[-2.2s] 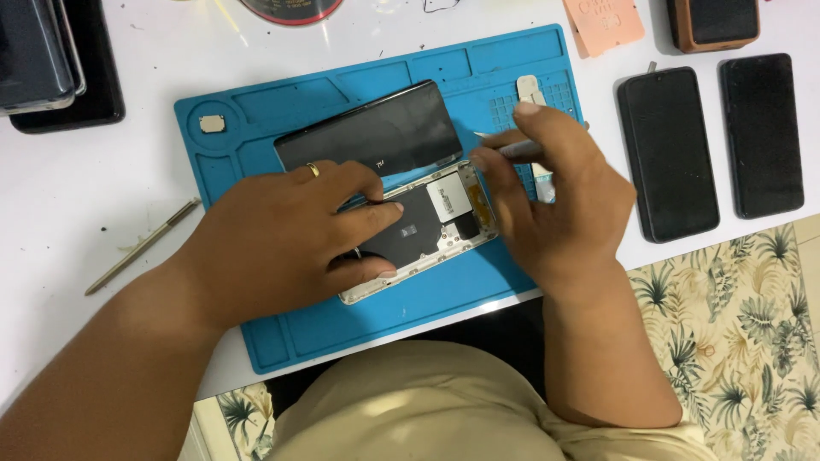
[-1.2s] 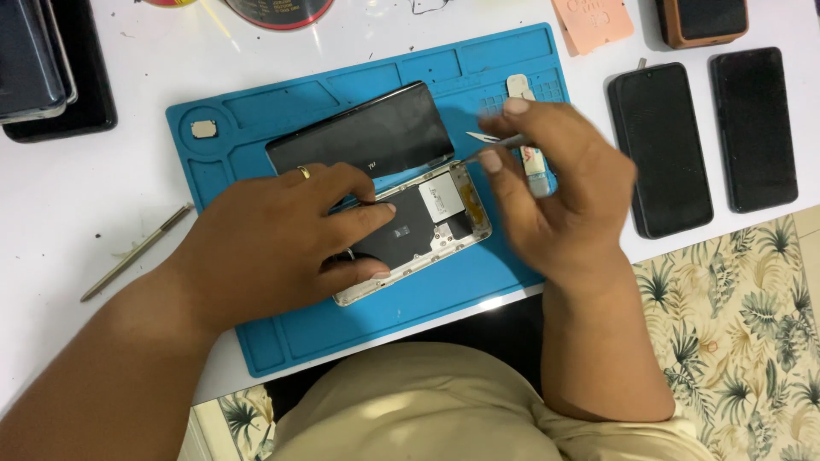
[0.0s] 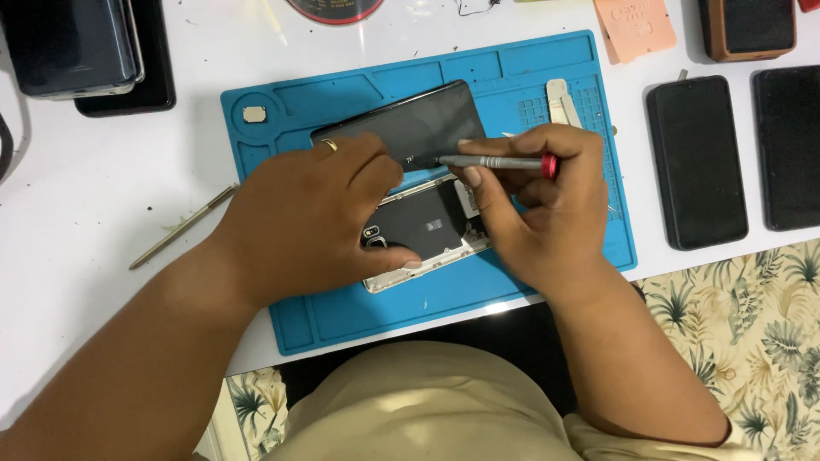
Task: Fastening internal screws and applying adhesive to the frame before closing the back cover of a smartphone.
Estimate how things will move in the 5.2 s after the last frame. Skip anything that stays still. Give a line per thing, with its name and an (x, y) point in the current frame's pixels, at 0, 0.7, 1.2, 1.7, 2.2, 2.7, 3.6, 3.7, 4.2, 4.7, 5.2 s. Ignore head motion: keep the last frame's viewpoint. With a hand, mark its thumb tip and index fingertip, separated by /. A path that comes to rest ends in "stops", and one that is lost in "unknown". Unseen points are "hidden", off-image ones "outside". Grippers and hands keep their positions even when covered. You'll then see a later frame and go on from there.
silver precision screwdriver with red cap: (493, 161) (493, 163) (588, 150) (600, 160) (598, 158) (600, 163) (585, 184) (582, 186) (563, 178) (555, 181) (563, 175)
right hand: (472, 173)/(520, 151) (475, 173)/(522, 151) (571, 151)/(678, 93) (596, 158)/(701, 104) (589, 159)/(687, 103) (591, 161)/(693, 106) (569, 184)/(664, 145) (570, 188)/(651, 154) (549, 193)/(605, 139) (539, 183)/(571, 152) (556, 190)/(595, 136)

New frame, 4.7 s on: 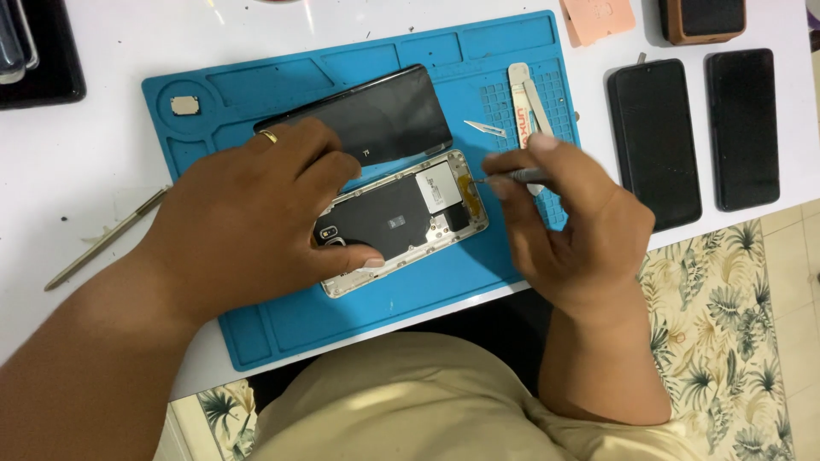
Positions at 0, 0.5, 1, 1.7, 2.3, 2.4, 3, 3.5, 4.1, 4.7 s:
silver precision screwdriver with red cap: (521, 175) (530, 170) (537, 173) (526, 178) (533, 166) (537, 168) (448, 155) (447, 155) (535, 160) (578, 183)
left hand: (372, 265)/(345, 174) (373, 265)/(349, 173) (371, 263)/(354, 167) (373, 265)/(348, 169) (376, 264)/(348, 178) (376, 263)/(350, 172) (373, 264)/(349, 161) (373, 263)/(358, 150) stops
right hand: (505, 176)/(537, 146) (523, 184)/(561, 129) (514, 182)/(543, 139) (512, 187)/(534, 146) (502, 169)/(558, 124) (512, 165)/(600, 114) (429, 164)/(480, 135) (428, 165)/(481, 132) (521, 158)/(627, 106) (569, 183)/(681, 144)

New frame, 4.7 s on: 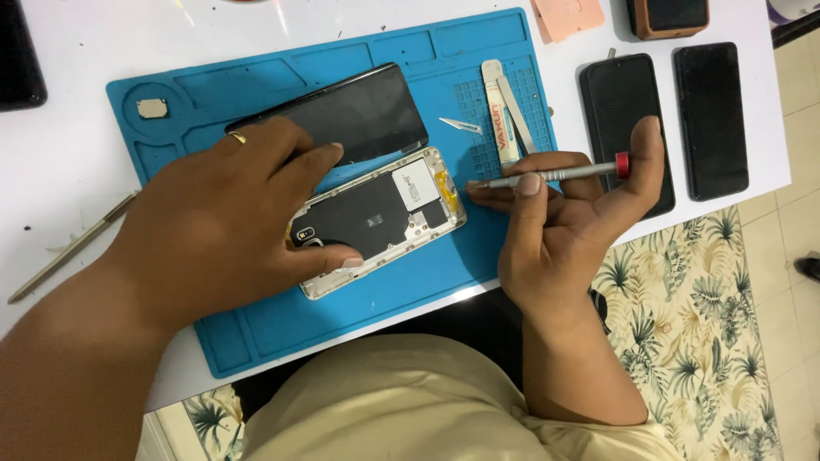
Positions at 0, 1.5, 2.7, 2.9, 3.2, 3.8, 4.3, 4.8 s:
silver precision screwdriver with red cap: (551, 175) (530, 196) (488, 202) (505, 190) (500, 193) (498, 194) (491, 196) (514, 195)
left hand: (345, 264)/(329, 150) (348, 264)/(331, 150) (349, 262)/(331, 148) (350, 260)/(333, 150) (351, 262)/(333, 150) (351, 261)/(332, 151) (351, 263)/(331, 151) (336, 222)/(330, 158)
right hand: (542, 176)/(647, 134) (511, 197)/(606, 165) (493, 208)/(499, 179) (495, 193)/(524, 157) (498, 197)/(515, 158) (484, 204)/(519, 161) (469, 189)/(496, 168) (486, 192)/(589, 153)

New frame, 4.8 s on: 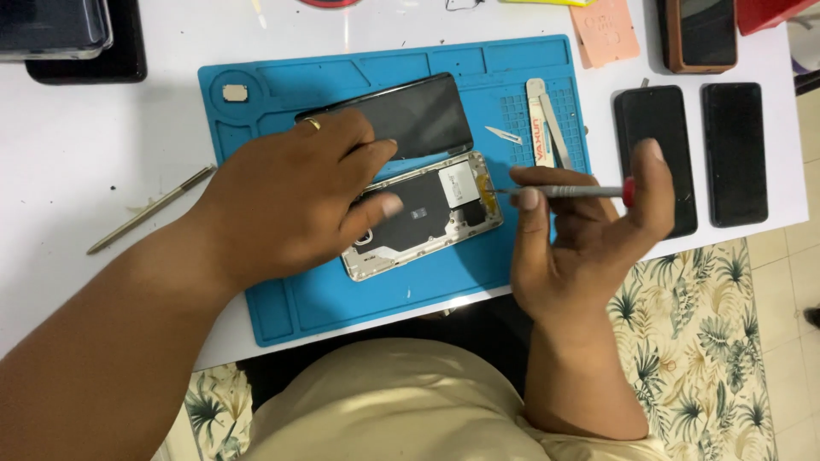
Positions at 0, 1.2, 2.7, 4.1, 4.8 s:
silver precision screwdriver with red cap: (564, 191) (479, 160) (563, 151) stops
left hand: (388, 208)/(388, 150) (362, 182)/(381, 150) (366, 183)/(387, 146) stops
right hand: (534, 189)/(642, 153) (454, 167)/(516, 127) (544, 145)/(659, 108) (543, 144)/(655, 105) (550, 142)/(658, 105)

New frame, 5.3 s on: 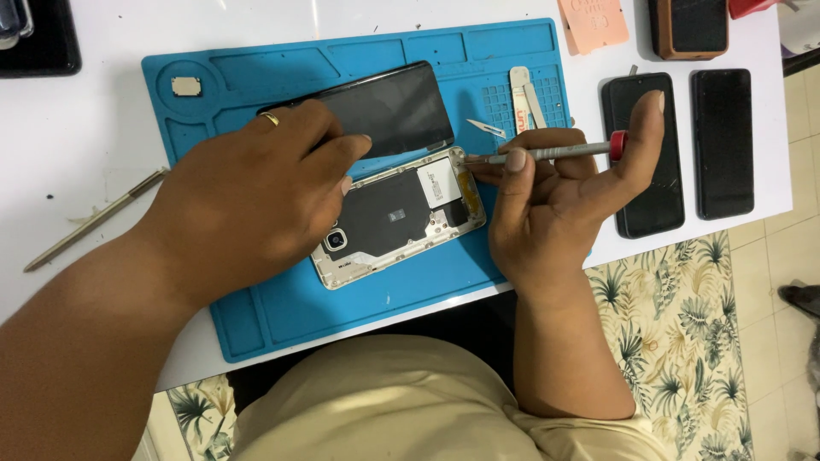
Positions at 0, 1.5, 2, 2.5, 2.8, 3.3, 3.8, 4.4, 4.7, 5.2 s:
silver precision screwdriver with red cap: (547, 152) (531, 165) (518, 167) (508, 148) (506, 152) (506, 152) (517, 148) (521, 149) (516, 150) (454, 132)
right hand: (527, 145)/(647, 107) (515, 160)/(616, 137) (494, 175)/(586, 142) (497, 163)/(537, 105) (503, 159)/(533, 107) (499, 164)/(529, 109) (487, 150)/(536, 111) (488, 151)/(546, 112) (485, 151)/(536, 117) (427, 133)/(543, 56)

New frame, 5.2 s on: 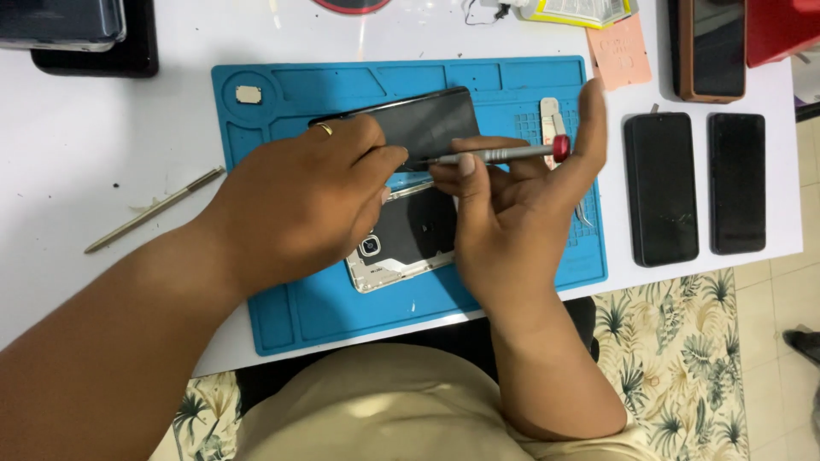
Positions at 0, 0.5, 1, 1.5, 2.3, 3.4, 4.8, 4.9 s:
silver precision screwdriver with red cap: (497, 154) (483, 159) (480, 162) (502, 164) (624, 217) (598, 223) stops
left hand: (377, 187)/(391, 158) (377, 189)/(387, 164) (376, 186)/(379, 170) (377, 187)/(384, 166) (382, 204)/(400, 152) (384, 203)/(399, 153) (462, 289)/(505, 243) (462, 289)/(503, 243)
right hand: (472, 153)/(585, 92) (454, 163)/(541, 105) (452, 165)/(528, 114) (478, 161)/(571, 111) (612, 204)/(749, 199) (573, 217)/(682, 186) stops

